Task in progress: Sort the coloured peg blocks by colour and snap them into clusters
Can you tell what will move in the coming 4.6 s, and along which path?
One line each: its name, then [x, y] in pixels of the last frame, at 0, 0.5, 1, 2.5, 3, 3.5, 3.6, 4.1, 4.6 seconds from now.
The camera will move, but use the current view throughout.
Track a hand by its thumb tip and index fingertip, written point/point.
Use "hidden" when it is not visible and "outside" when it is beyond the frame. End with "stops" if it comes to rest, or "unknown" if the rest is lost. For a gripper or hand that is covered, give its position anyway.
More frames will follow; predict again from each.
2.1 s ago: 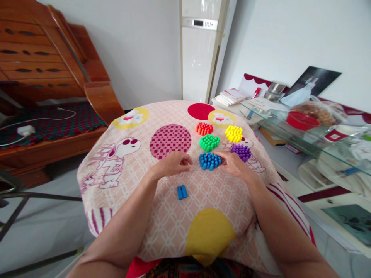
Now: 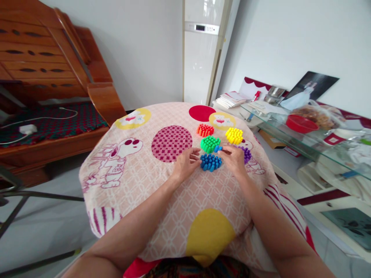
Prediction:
blue peg block cluster: [211, 162] [211, 162] [209, 160] [211, 161] [211, 161] [210, 153] [191, 146] [171, 140] [172, 140]
purple peg block cluster: [246, 155] [246, 155] [246, 155] [246, 155] [246, 155] [224, 154] [213, 153] [201, 156] [201, 156]
green peg block cluster: [210, 144] [210, 144] [210, 144] [210, 144] [210, 144] [210, 143] [202, 141] [197, 139] [197, 139]
yellow peg block cluster: [234, 136] [234, 136] [234, 136] [234, 136] [234, 136] [234, 136] [234, 136] [233, 136] [224, 140]
left hand: [200, 161]/[200, 152] [204, 170]/[205, 153] [213, 168]/[208, 151] [212, 172]/[212, 152] [212, 169]/[211, 150] [206, 160]/[208, 149] [193, 150]/[193, 140] [171, 135]/[168, 130] [172, 136]/[170, 132]
right hand: [219, 151]/[218, 150] [216, 151]/[222, 161] [216, 149]/[218, 159] [216, 152]/[218, 159] [246, 139]/[244, 138] [225, 145]/[223, 145] [216, 146]/[212, 141] [238, 133]/[237, 130] [224, 132]/[224, 131]

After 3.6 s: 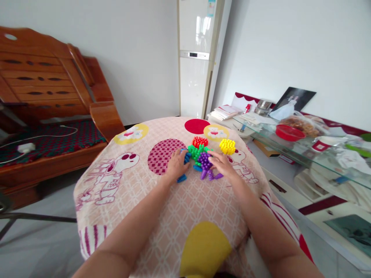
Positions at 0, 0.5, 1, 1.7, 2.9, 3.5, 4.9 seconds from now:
blue peg block cluster: [187, 158] [167, 154] [169, 153] hidden hidden hidden hidden
purple peg block cluster: [207, 164] [197, 168] [197, 168] [197, 168] hidden hidden hidden
yellow peg block cluster: [227, 147] [226, 147] [219, 151] [184, 171] hidden hidden hidden
left hand: [189, 162]/[189, 153] [167, 149]/[164, 144] [168, 149]/[167, 145] [165, 147]/[166, 146] [160, 143]/[163, 144] unknown
right hand: [210, 157]/[206, 153] [230, 144]/[230, 141] [218, 143]/[218, 142] [202, 133]/[201, 133] [206, 145]/[206, 142] [185, 155]/[182, 148] [200, 161]/[199, 161]

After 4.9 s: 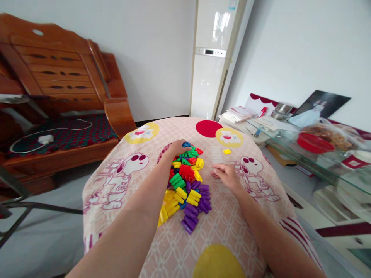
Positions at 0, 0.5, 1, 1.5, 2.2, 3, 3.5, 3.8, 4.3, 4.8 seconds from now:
yellow peg block: [199, 163] [199, 163] [199, 163] [199, 163] [214, 161] [241, 152] [249, 159] stops
yellow peg block: [198, 176] [198, 176] [198, 176] [198, 176] [198, 176] [198, 176] [206, 173] [226, 162] [227, 162] [230, 158]
left hand: [190, 148]/[188, 143] [189, 182]/[195, 165] [187, 184]/[184, 165] [184, 155]/[182, 147] [175, 153]/[176, 151] stops
right hand: [213, 169]/[211, 168] [213, 170]/[211, 169] [214, 170]/[212, 169] [213, 169]/[209, 162] [218, 162]/[214, 160] [237, 153]/[235, 150] [208, 176]/[208, 176] [228, 165]/[224, 165] [228, 161]/[227, 160] [234, 160]/[232, 161]

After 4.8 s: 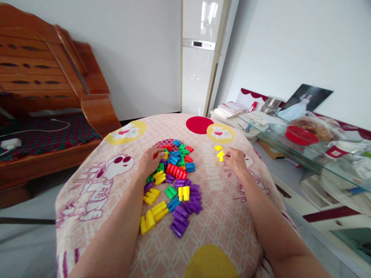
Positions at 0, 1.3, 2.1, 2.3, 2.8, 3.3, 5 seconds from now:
yellow peg block: [221, 155] [234, 156] hidden hidden hidden hidden hidden
yellow peg block: [184, 194] [181, 195] [225, 162] [224, 160] [230, 154] [234, 154] [234, 155]
yellow peg block: [147, 222] [147, 222] [147, 222] [147, 222] [147, 222] [147, 222] [213, 161]
left hand: [162, 153]/[165, 150] [163, 153]/[166, 150] [163, 153]/[165, 150] [163, 153]/[166, 150] [163, 153]/[165, 150] [163, 153]/[166, 150] [148, 150]/[150, 148]
right hand: [226, 156]/[223, 157] [185, 194]/[189, 193] [227, 157]/[226, 158] [230, 154]/[230, 157] [231, 154]/[233, 157] [235, 154]/[238, 156] [215, 164]/[212, 162]

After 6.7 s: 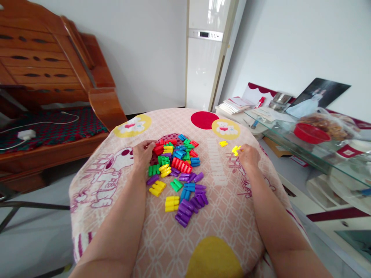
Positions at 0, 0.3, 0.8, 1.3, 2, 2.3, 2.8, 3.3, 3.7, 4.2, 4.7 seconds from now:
yellow peg block: [165, 170] [165, 170] [168, 169] [197, 165] [226, 152] [238, 152] [238, 154] [234, 155] hidden hidden hidden
yellow peg block: [168, 149] [168, 149] [168, 149] [168, 149] [168, 149] [168, 149] [168, 149] [170, 149] [186, 151] [201, 168] [204, 170]
left hand: [154, 144]/[155, 142] [162, 149]/[163, 149] [169, 165]/[172, 157] [199, 162]/[199, 159] [188, 150]/[188, 147] [177, 145]/[177, 144] [169, 143]/[170, 141] [167, 150]/[170, 145] [184, 150]/[190, 144] [203, 165]/[206, 150] [201, 169]/[209, 157]
right hand: [240, 150]/[240, 150] [235, 147]/[236, 147] [216, 154]/[215, 155] [200, 164]/[197, 162] [229, 153]/[227, 152] [248, 153]/[244, 154] [243, 152]/[242, 151] [234, 149]/[232, 150] [214, 153]/[211, 152] [203, 163]/[199, 167] [208, 166]/[206, 171]

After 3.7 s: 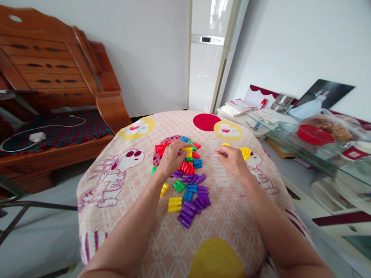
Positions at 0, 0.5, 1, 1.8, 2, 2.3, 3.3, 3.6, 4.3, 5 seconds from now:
yellow peg block: [188, 152] [204, 170] [207, 171] [241, 142] [241, 143] [241, 147] hidden hidden hidden hidden
yellow peg block: [164, 188] [164, 188] [164, 188] [164, 188] [164, 188] [164, 188] [156, 192] [169, 191] [184, 193] [255, 153]
left hand: [187, 152]/[192, 146] [205, 166]/[208, 152] [203, 170]/[211, 159] [189, 152]/[190, 147] [188, 151]/[189, 146] [182, 149]/[184, 143] [151, 146]/[151, 142] [152, 146]/[152, 142] [156, 147]/[156, 143] [157, 147]/[157, 144]
right hand: [216, 155]/[214, 154] [205, 164]/[202, 168] [211, 167]/[208, 172] [247, 141]/[245, 143] [248, 141]/[246, 142] [247, 144]/[245, 147] [158, 221]/[157, 205] [169, 196]/[166, 193] [187, 189]/[187, 186] [257, 149]/[256, 149]

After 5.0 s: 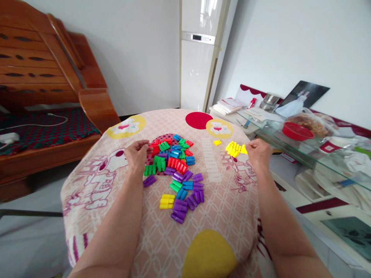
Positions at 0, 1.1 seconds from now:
yellow peg block: [244, 149] [233, 152]
right hand: [246, 145]/[245, 145] [235, 147]/[233, 149]

